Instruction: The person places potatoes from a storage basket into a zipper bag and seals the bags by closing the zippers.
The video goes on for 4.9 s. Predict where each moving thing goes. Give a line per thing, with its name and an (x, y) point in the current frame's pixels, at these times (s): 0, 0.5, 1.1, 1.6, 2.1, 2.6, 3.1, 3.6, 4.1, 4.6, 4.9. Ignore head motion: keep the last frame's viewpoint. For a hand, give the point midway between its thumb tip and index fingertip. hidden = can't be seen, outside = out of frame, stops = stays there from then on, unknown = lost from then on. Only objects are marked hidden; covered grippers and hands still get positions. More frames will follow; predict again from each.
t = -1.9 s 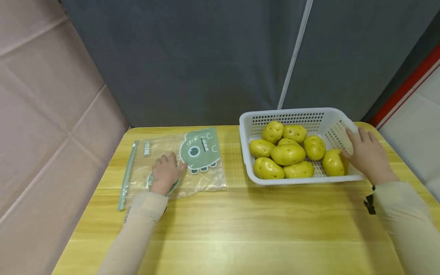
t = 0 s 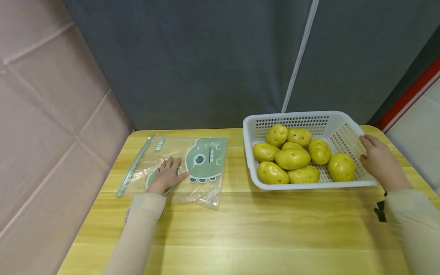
clear zipper bag with green dinosaur print: hidden hidden hidden (178, 170) (178, 171) (177, 172) (177, 173) (177, 180) (176, 181) stops

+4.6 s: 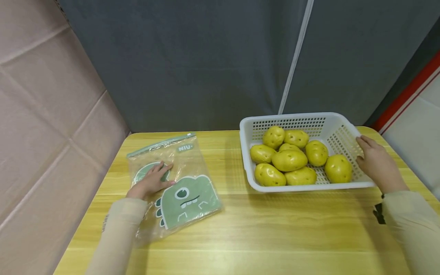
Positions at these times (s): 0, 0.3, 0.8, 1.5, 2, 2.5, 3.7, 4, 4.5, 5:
left hand: (173, 174) (174, 175) (170, 175) (173, 172) (175, 175) (177, 174) (184, 170) (185, 169) stops

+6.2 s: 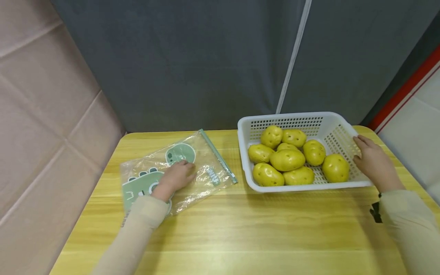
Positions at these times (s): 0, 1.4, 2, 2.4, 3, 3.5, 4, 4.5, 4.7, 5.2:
left hand: (194, 171) (196, 176) (196, 175) (196, 174) (212, 162) (228, 168) (229, 172) (226, 172) (226, 172) (221, 168)

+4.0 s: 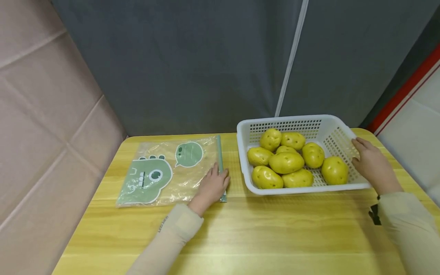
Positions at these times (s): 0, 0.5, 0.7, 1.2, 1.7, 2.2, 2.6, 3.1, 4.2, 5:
clear zipper bag with green dinosaur print: (175, 171) (175, 171) (174, 171) (174, 170) (176, 165) (176, 161) (177, 160) stops
left hand: (229, 174) (226, 175) (226, 175) (221, 170) (217, 166) (214, 159) stops
right hand: (356, 149) (356, 149) (356, 149) (356, 149) (356, 149) (356, 149) (356, 149) (357, 149) (349, 148) (293, 159)

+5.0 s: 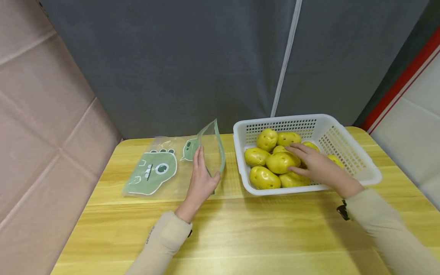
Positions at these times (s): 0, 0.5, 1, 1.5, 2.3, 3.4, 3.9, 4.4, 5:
clear zipper bag with green dinosaur print: (177, 163) (178, 164) (177, 164) (180, 164) (184, 163) (187, 164) stops
yellow potato: (283, 163) (282, 163) (282, 163) (278, 154) (257, 147) (231, 156) (226, 156) (224, 158) (217, 166)
left hand: (209, 159) (209, 159) (208, 158) (209, 157) (214, 157) (218, 159) (215, 157) (213, 155) (201, 144)
right hand: (289, 159) (284, 163) (285, 164) (282, 155) (260, 149) (233, 156) (227, 155) (225, 156) (224, 174)

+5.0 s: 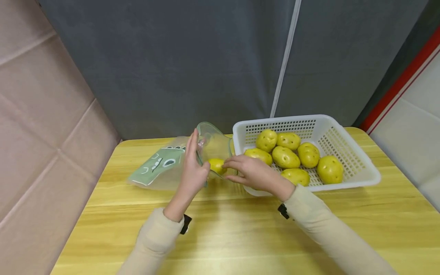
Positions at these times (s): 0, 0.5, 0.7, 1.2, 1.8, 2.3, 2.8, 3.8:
clear zipper bag with green dinosaur print: (187, 163) (187, 161) (194, 160) (207, 154) (218, 155) (220, 157) (214, 157) (211, 158)
left hand: (201, 145) (195, 139) (193, 137) (192, 137) (207, 147) (216, 154) (203, 148) (202, 150)
right hand: (223, 175) (227, 175) (230, 168) (235, 156) (244, 151) (243, 156) (242, 154) (260, 148)

